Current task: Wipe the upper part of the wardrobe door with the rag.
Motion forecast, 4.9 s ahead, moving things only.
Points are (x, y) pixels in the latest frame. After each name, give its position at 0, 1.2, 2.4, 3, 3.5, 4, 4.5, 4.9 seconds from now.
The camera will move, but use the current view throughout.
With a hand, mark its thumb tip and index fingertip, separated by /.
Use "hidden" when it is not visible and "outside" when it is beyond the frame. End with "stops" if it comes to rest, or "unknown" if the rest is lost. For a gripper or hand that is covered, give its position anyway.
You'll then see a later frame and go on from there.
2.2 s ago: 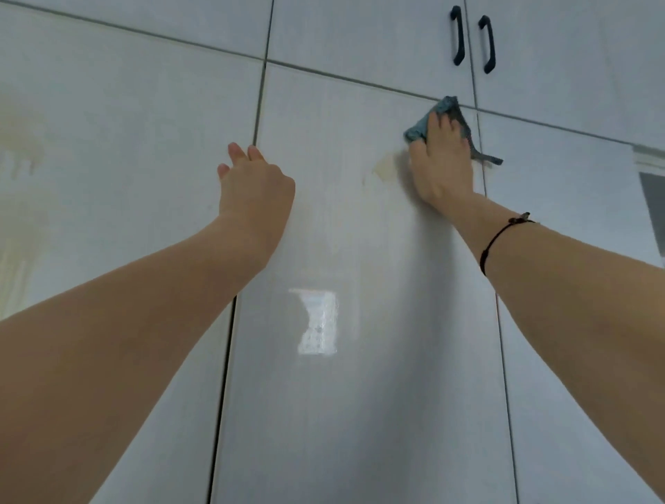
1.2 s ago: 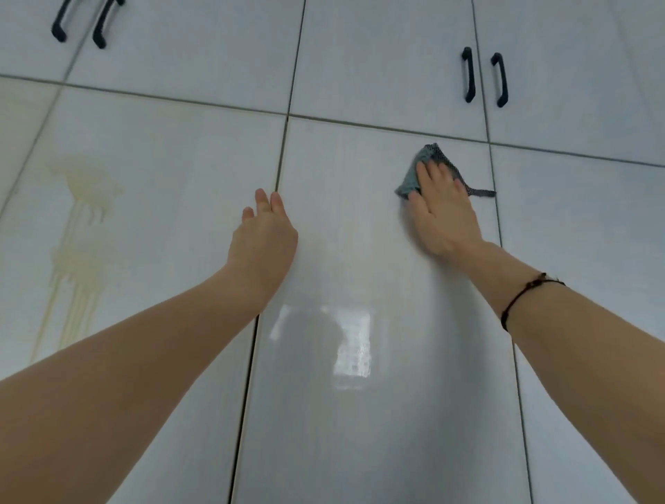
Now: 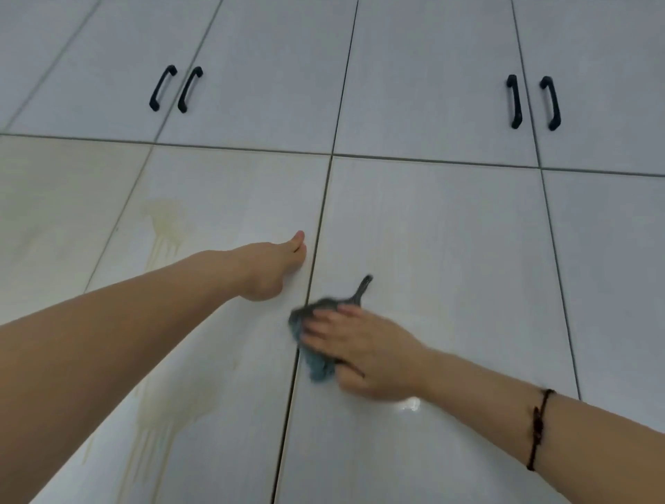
blue-green knitted rag: (320, 333) (402, 380) (509, 284) (494, 323) outside (493, 413) (544, 373) outside
left hand: (266, 268)/(305, 238) (283, 283)/(288, 244) (283, 287)/(291, 243) (280, 300)/(290, 255) (272, 299)/(290, 254) (272, 351)/(289, 303) (271, 358)/(290, 305) (269, 377)/(289, 326)
right hand: (340, 360)/(313, 325) (403, 446)/(390, 384) (478, 310)/(491, 282) (492, 323)/(509, 331) outside (495, 427)/(504, 436) (555, 392)/(561, 393) outside

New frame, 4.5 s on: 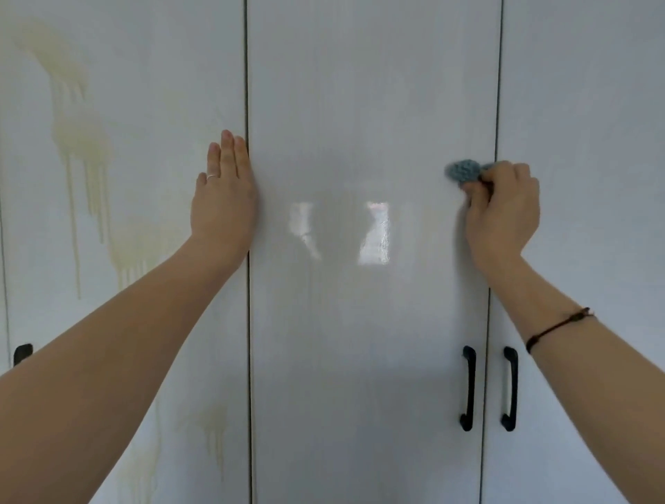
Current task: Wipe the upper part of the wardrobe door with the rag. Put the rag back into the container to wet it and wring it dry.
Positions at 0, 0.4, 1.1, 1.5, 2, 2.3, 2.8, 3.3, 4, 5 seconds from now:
blue-green knitted rag: (470, 174) (445, 271) (281, 337) (234, 433) (452, 271) (458, 329) (468, 279) outside outside outside
left hand: (224, 195)/(230, 139) (225, 210)/(233, 160) (211, 247)/(228, 199) (205, 253)/(229, 196) (209, 257)/(224, 204) (208, 273)/(224, 217) (217, 310)/(228, 253) (201, 431)/(227, 370) outside outside
right hand: (475, 188)/(481, 189) (453, 273)/(456, 270) (289, 325)/(292, 329) (254, 432)/(253, 435) (458, 276)/(460, 272) (471, 337)/(470, 333) (475, 279)/(475, 282) (298, 502)/(307, 498) outside outside

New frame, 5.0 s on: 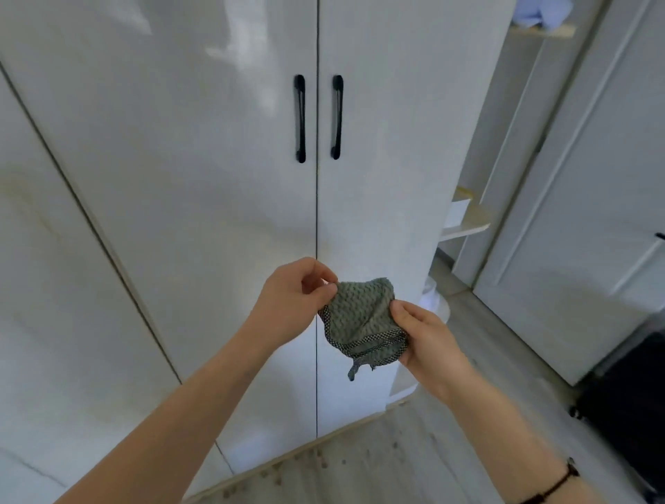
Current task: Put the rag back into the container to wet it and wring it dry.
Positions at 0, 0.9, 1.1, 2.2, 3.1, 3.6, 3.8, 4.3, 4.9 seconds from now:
blue-green knitted rag: (363, 321) (531, 235) (522, 196) (449, 196) (442, 202) (447, 191) (447, 178) (443, 163) (439, 203)
left hand: (335, 285)/(340, 282) (510, 203)/(500, 208) (501, 185)/(496, 179) (474, 188)/(469, 194) (452, 201)/(449, 207) (450, 195)/(436, 192) (453, 191)/(433, 188) (443, 183)/(437, 186) (449, 195)/(439, 197)
right hand: (396, 302)/(377, 308) (558, 219)/(547, 227) (545, 190)/(535, 186) (451, 195)/(457, 194) (435, 199)/(424, 198) (439, 180)/(442, 178) (445, 159)/(449, 159) (442, 141)/(443, 145) (435, 209)/(428, 210)

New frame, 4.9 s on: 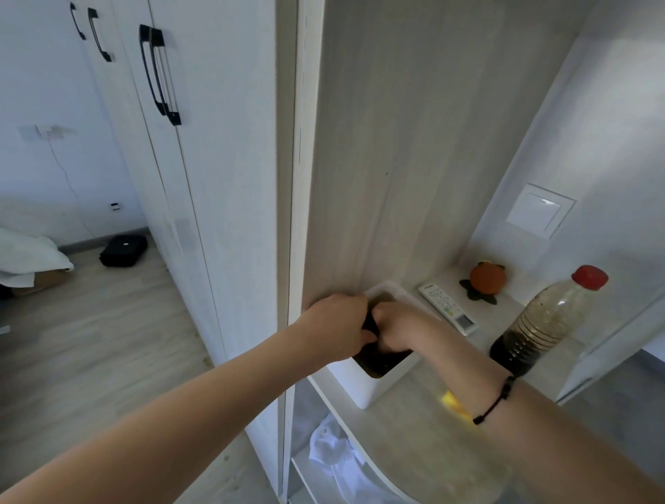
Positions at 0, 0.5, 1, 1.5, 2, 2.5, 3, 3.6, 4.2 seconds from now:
blue-green knitted rag: (374, 338) (390, 294) (386, 306) (388, 318) (390, 329) (378, 351) (387, 336) (391, 327) (386, 330)
left hand: (371, 334)/(362, 319) (399, 349)/(382, 289) (375, 313)/(386, 275) (384, 293)/(379, 275) (378, 341)/(383, 303) (359, 345)/(353, 349) (366, 327)/(363, 333) (367, 325)/(365, 330) (368, 338)/(362, 345)
right hand: (375, 343)/(376, 339) (395, 275)/(388, 271) (383, 279)/(377, 294) (385, 258)/(378, 282) (384, 302)/(393, 304) (380, 337)/(381, 344) (392, 308)/(397, 309) (390, 298)/(397, 301) (388, 334)/(387, 325)

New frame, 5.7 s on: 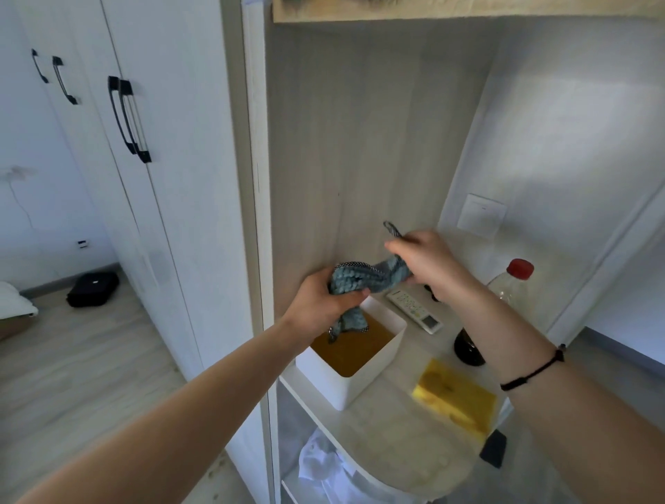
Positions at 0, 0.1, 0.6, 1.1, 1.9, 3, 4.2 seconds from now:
blue-green knitted rag: (362, 283) (357, 285) (360, 284) (365, 314) (363, 304) hidden hidden
left hand: (368, 289)/(355, 275) (367, 283)/(352, 271) (379, 281)/(355, 273) (363, 325)/(357, 284) (350, 320)/(353, 306) (346, 297)/(339, 299) (345, 321)/(344, 317)
right hand: (387, 249)/(390, 259) (384, 278)/(385, 282) (338, 322)/(339, 301) (361, 301)/(347, 310) (340, 311)/(334, 306) (350, 343)/(349, 332) (354, 314)/(348, 299)

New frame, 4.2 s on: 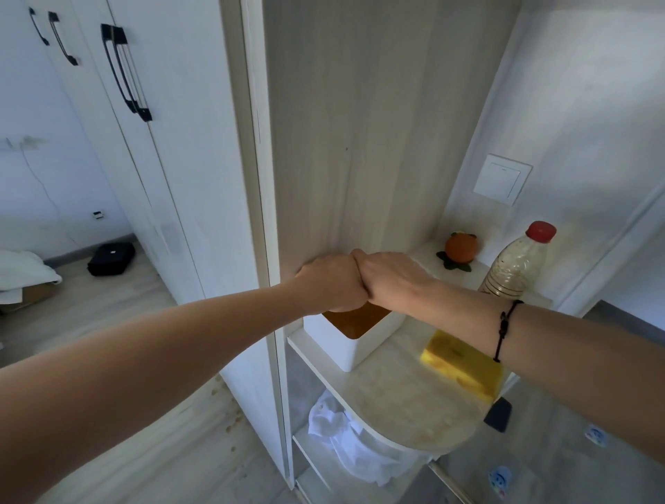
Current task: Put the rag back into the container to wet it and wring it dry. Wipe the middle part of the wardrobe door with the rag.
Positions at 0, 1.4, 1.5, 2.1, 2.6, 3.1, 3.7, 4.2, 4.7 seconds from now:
blue-green knitted rag: hidden (364, 283) (363, 284) (191, 272) outside outside outside outside outside
left hand: (354, 284)/(353, 280) (358, 294)/(348, 282) (365, 296)/(353, 279) (179, 245)/(168, 249) outside outside outside outside outside
right hand: (363, 278)/(358, 263) (354, 313)/(357, 276) (358, 300)/(358, 263) (172, 286)/(191, 264) outside outside outside outside outside

